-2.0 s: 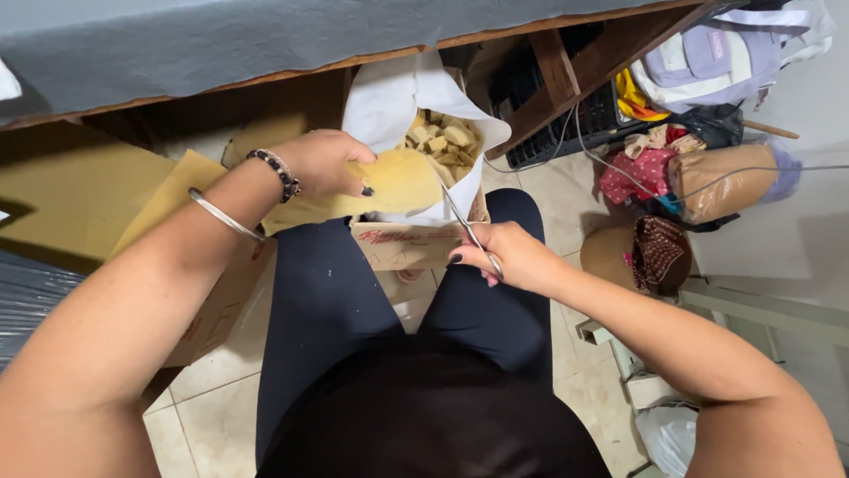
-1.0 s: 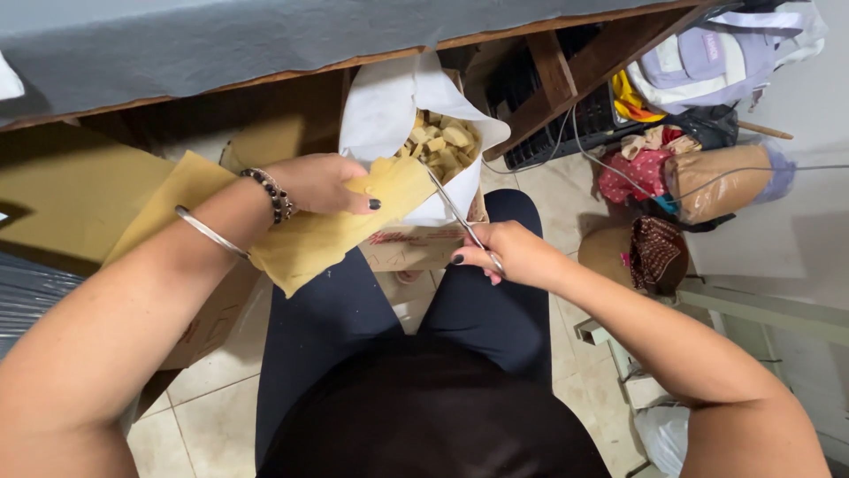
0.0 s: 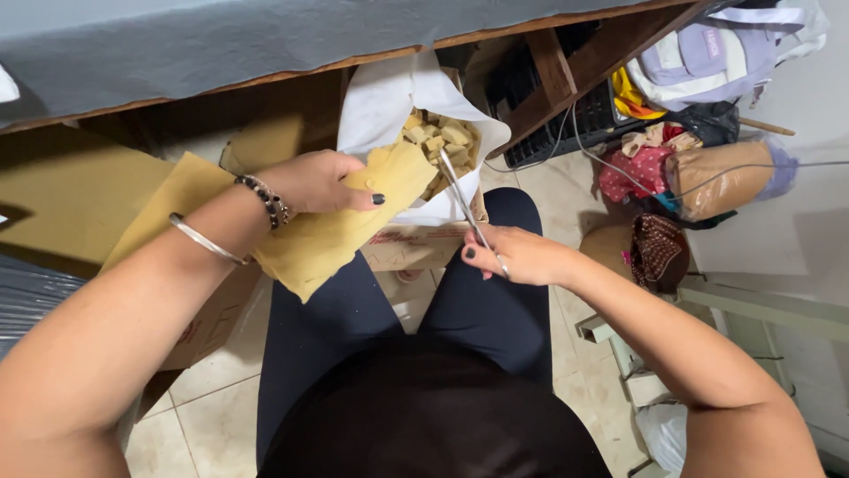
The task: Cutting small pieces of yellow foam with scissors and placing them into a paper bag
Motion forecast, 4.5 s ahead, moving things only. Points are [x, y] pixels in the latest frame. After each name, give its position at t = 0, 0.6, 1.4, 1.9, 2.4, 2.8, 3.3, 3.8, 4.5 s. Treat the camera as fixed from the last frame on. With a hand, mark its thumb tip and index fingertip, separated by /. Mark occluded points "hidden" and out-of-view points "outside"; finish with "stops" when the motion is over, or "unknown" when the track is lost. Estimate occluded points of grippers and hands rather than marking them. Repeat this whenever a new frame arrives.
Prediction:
yellow foam sheet: [342, 226] [345, 234] [353, 224] [369, 231] [376, 178] [390, 184] [391, 165] [393, 168] [401, 165]
metal scissors: [468, 215] [458, 219] [462, 233] [450, 220] [467, 226] [458, 222] [477, 220] [462, 213] [460, 208]
left hand: [370, 205]/[362, 197] [385, 211]/[377, 197] [386, 195]/[384, 189] [377, 216]/[386, 208] [355, 181]/[370, 175] [370, 175]/[386, 177] [368, 163]/[388, 150] [377, 160]/[397, 156] [375, 161]/[393, 135]
right hand: [458, 254]/[476, 259] [450, 251]/[469, 258] [445, 252]/[462, 271] [442, 244]/[455, 272] [457, 269]/[474, 258] [446, 255]/[469, 261] [464, 263]/[484, 250] [453, 247]/[479, 247] [460, 250]/[489, 242]

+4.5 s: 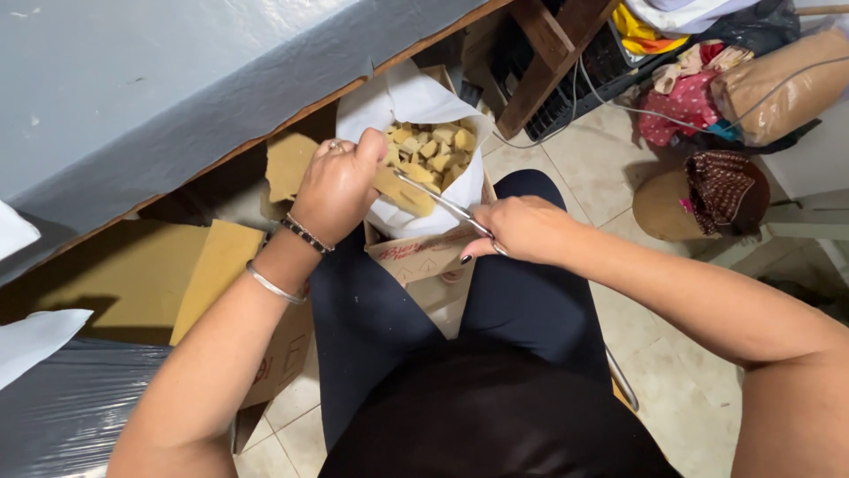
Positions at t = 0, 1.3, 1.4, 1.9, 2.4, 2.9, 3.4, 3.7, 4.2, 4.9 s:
yellow foam sheet: [390, 186] [366, 188] [352, 187] [316, 223] [356, 205] [390, 189] [304, 254] [331, 249] [321, 240] [333, 236]
metal scissors: [456, 212] [476, 201] [478, 186] [455, 227] [487, 165] [522, 150] [472, 233] [445, 233] [445, 231] [437, 239]
white bag of foam pieces: [415, 149] [415, 149] [415, 149] [404, 167] [403, 146] stops
left hand: [367, 189]/[373, 162] [355, 196]/[341, 171] [341, 205]/[327, 169] [315, 252]/[298, 215] [412, 214]/[417, 211] [427, 280]/[419, 266] [355, 257]/[311, 233] [359, 245]/[318, 220] [361, 240]/[320, 211] [360, 239]/[330, 206]
right hand: [464, 255]/[495, 239] [467, 243]/[488, 231] [461, 236]/[477, 212] [449, 264]/[456, 259] [459, 214]/[468, 224] [484, 194]/[491, 213] [448, 291]/[464, 255] [436, 291]/[469, 266] [438, 278]/[463, 283] [426, 277]/[444, 294]

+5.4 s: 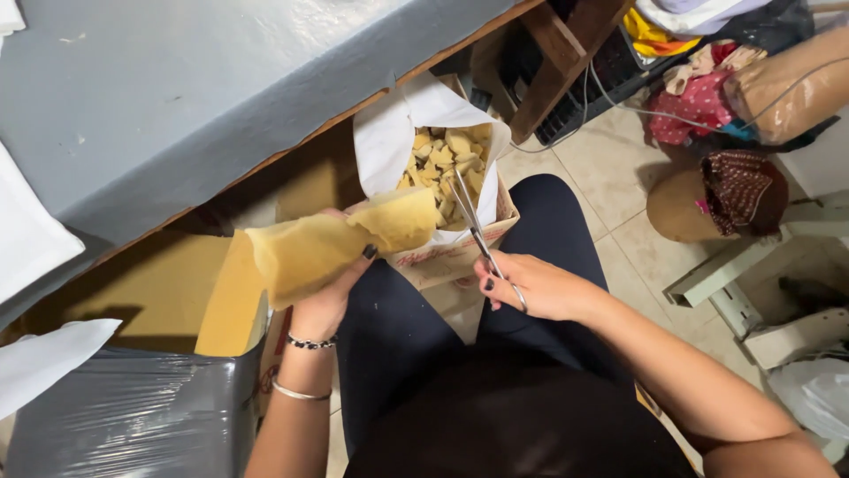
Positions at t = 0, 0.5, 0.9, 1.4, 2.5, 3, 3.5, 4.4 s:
yellow foam sheet: [340, 244] [349, 242] [343, 219] [368, 212] [362, 216] [355, 202] [363, 200] [356, 209]
metal scissors: [478, 236] [460, 238] [475, 241] [466, 226] [466, 232] [483, 232] [461, 233] [464, 229]
left hand: [363, 242]/[331, 208] [370, 212]/[347, 186] [373, 217]/[362, 203] [393, 223]/[396, 210] [398, 221]/[385, 216] [396, 219]/[382, 216] [403, 213]/[401, 228] [399, 215]/[393, 226]
right hand: [472, 284]/[487, 289] [457, 287]/[491, 280] [476, 282]/[492, 286] [466, 266]/[480, 285] [461, 275]/[494, 269] [479, 285]/[507, 254] [456, 272]/[491, 271] [460, 274]/[493, 260]

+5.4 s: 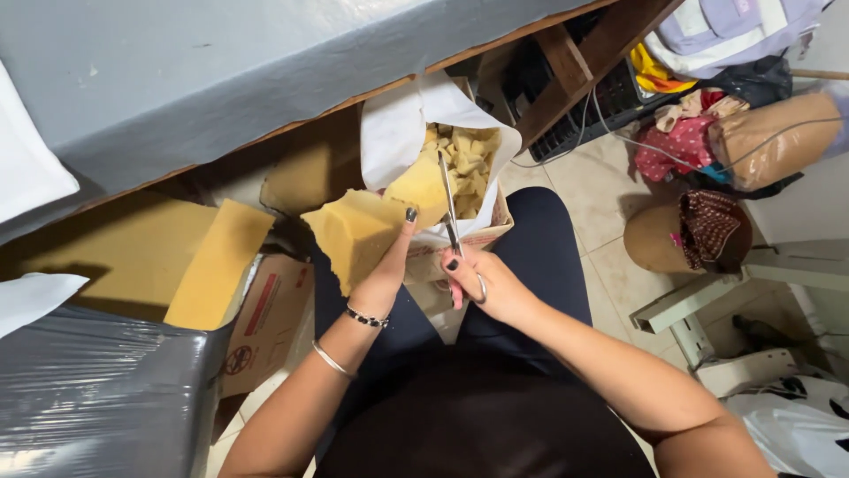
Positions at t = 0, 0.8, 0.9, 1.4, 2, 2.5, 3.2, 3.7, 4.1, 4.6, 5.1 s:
yellow foam sheet: [377, 220] [380, 219] [377, 215] [360, 185] [362, 173] [376, 172] [378, 189] [358, 185] [365, 199] [379, 213] [395, 218]
left hand: [415, 204]/[403, 222] [411, 223]/[404, 226] [404, 221]/[399, 229] [397, 204]/[388, 198] [389, 202]/[379, 188] [409, 206]/[400, 198] [425, 222]/[409, 223] [405, 193]/[396, 207] [440, 190]/[410, 183] [427, 184]/[419, 196] [433, 211]/[411, 196]
right hand: [444, 256]/[445, 282] [444, 270]/[457, 280] [446, 267]/[457, 285] [459, 271]/[464, 284] [461, 265]/[468, 284] [446, 269]/[460, 282] [446, 283]/[464, 281] [444, 271]/[457, 284] [454, 270]/[445, 289] [439, 261]/[446, 279] [436, 268]/[452, 275]

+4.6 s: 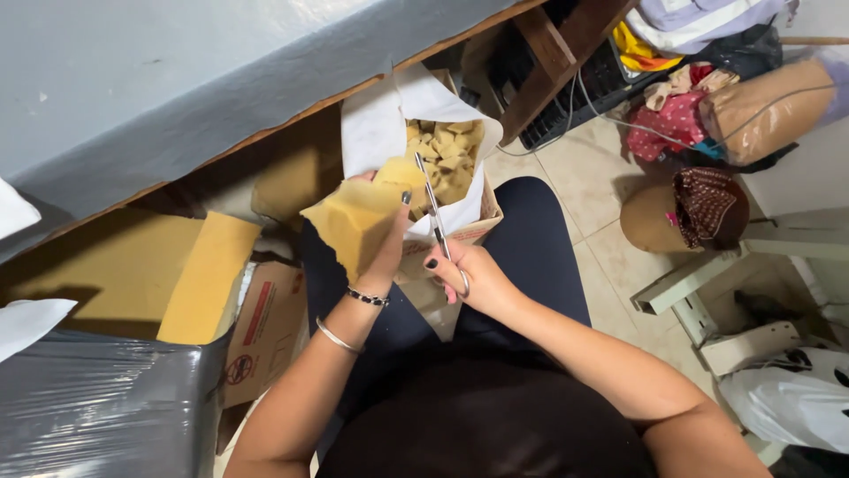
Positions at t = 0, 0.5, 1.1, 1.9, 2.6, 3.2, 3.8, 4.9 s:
yellow foam sheet: [363, 215] [380, 219] [349, 195] [363, 181] [360, 167] [372, 165] [369, 187] [365, 184]
left hand: [408, 183]/[404, 195] [419, 209]/[395, 195] [415, 202]/[390, 188] [408, 200]/[380, 178] [414, 198]/[403, 200] [405, 208]/[396, 202] [430, 203]/[405, 183] [427, 192]/[396, 179]
right hand: [426, 260]/[435, 278] [424, 268]/[441, 273] [433, 270]/[448, 273] [438, 264]/[456, 271] [435, 269]/[454, 273] [428, 264]/[446, 273] [435, 268]/[442, 277] [441, 245]/[445, 268]

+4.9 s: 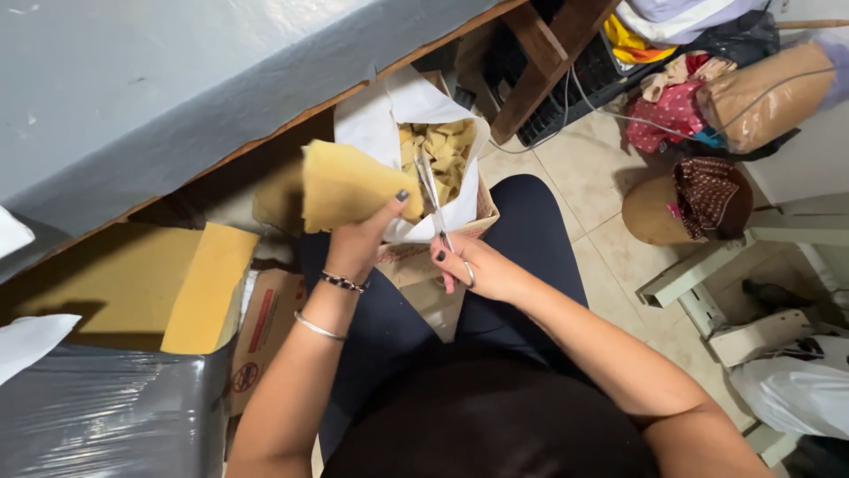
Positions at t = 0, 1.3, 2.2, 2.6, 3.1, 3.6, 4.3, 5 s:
yellow foam sheet: [356, 186] [571, 158] [526, 189] [529, 182] [538, 176] [545, 169] [548, 167] [577, 161]
metal scissors: [438, 219] [584, 197] [562, 199] [562, 197] [568, 195] [566, 195] [569, 193] [580, 205]
left hand: [417, 192]/[387, 180] [423, 217]/[426, 182] [430, 139]/[420, 126] [427, 211]/[423, 175] [430, 168]/[425, 145] [428, 141]/[419, 120] [426, 196]/[423, 190] [460, 249]/[490, 207]
right hand: [434, 244]/[439, 266] [547, 197]/[557, 202] [517, 227]/[523, 225] [517, 219]/[521, 219] [522, 213]/[527, 210] [528, 207]/[532, 205] [530, 204]/[535, 202] [548, 205]/[554, 205]

